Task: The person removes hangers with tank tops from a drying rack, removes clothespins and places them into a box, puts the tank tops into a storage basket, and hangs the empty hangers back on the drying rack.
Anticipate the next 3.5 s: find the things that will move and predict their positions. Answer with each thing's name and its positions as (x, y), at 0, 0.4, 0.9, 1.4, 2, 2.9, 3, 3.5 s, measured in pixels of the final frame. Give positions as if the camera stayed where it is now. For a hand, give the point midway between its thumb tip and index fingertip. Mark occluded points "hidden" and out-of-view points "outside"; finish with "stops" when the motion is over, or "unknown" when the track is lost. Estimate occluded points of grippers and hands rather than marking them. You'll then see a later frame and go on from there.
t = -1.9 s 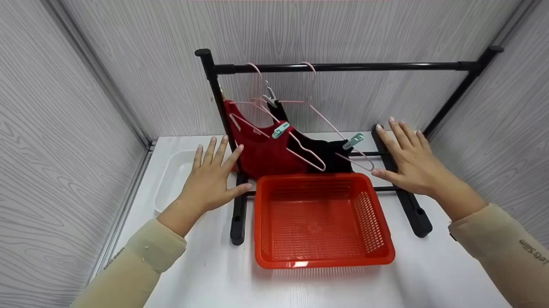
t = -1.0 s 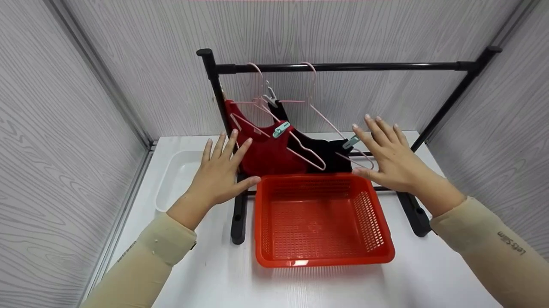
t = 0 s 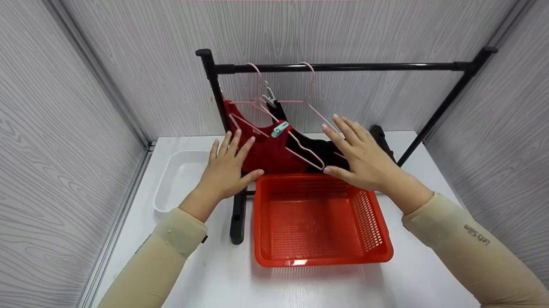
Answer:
pink clothes hanger: (272, 122) (272, 122) (272, 122) (272, 122) (272, 122) (271, 121) (272, 119) (279, 113)
yellow clothespin: (221, 94) (221, 94) hidden hidden hidden (224, 93) (226, 91) (230, 85)
mint green clothespin: (280, 129) (280, 129) (280, 129) (280, 129) (280, 129) (281, 128) (283, 127) (295, 120)
left hand: (255, 150) (255, 148) (251, 147) (252, 145) (250, 145) stops
right hand: (320, 144) (310, 147) (307, 144) (300, 142) (296, 140) (298, 140) (299, 139) (311, 135)

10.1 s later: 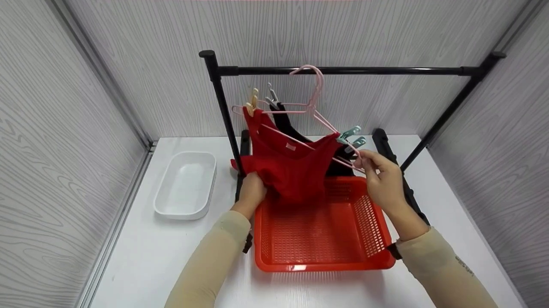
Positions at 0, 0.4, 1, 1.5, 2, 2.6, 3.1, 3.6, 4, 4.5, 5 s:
pink clothes hanger: (306, 128) (308, 128) (309, 125) (313, 121) (320, 116) (318, 121) (316, 125) (313, 128) (312, 130) (312, 133) (312, 137)
red tank top: (292, 169) (293, 168) (290, 163) (291, 155) (295, 154) (298, 163) (298, 169) (297, 172) (298, 176) (297, 179) (297, 183)
yellow clothespin: (252, 102) (254, 101) (256, 96) (259, 86) (263, 80) (262, 87) (260, 93) (259, 98) (258, 101) (258, 104) (258, 109)
mint green clothespin: (348, 134) (350, 134) (355, 132) (362, 126) (370, 123) (367, 127) (364, 130) (362, 132) (360, 134) (359, 137) (359, 139)
left hand: (259, 180) (258, 177) (259, 159) (260, 138) (267, 132) (274, 159) unknown
right hand: (355, 152) (357, 151) (359, 150) (364, 147) (370, 145) (369, 148) (367, 151) (365, 153) (364, 154) stops

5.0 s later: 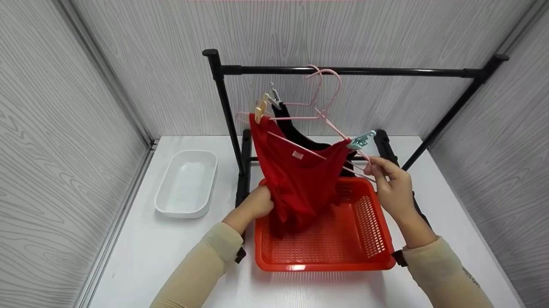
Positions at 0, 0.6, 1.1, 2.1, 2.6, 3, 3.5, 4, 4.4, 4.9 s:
pink clothes hanger: (314, 137) (315, 140) (315, 140) (314, 143) (315, 145) (315, 147) (314, 148) (314, 151) stops
yellow clothespin: (261, 109) (262, 113) (263, 114) (262, 117) (263, 118) (262, 120) (263, 121) (267, 125) stops
mint green clothespin: (361, 140) (361, 143) (362, 144) (361, 146) (361, 148) (360, 151) stops
left hand: (270, 194) (260, 174) (253, 159) (252, 127) (251, 114) (255, 113) (258, 117) (262, 123) stops
right hand: (365, 159) (366, 162) (367, 162) (366, 164) (367, 166) (367, 167) (367, 168) stops

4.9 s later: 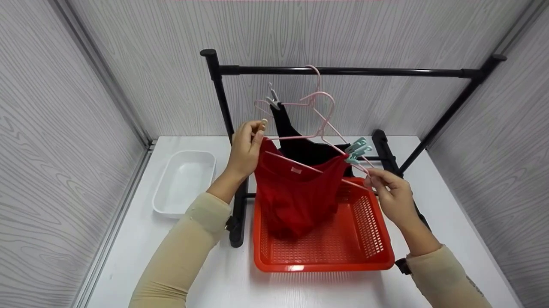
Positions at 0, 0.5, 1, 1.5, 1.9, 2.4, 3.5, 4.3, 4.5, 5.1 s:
yellow clothespin: (262, 127) (257, 124) (253, 121) (244, 119) (237, 120) (224, 128) (192, 167) (191, 181) (193, 185) (198, 193)
left hand: (260, 123) (256, 121) (251, 119) (242, 117) (235, 118) (221, 124) (191, 163) (188, 181) (188, 184) (193, 192)

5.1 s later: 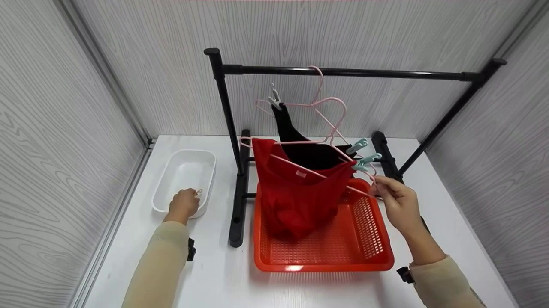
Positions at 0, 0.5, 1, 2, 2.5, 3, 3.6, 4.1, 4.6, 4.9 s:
yellow clothespin: (198, 192) (200, 195) (200, 197) (200, 195) (192, 204) stops
left hand: (193, 191) (194, 194) (195, 198) (194, 190) (192, 187) (195, 180) (207, 167) (229, 159) (253, 155) (272, 153)

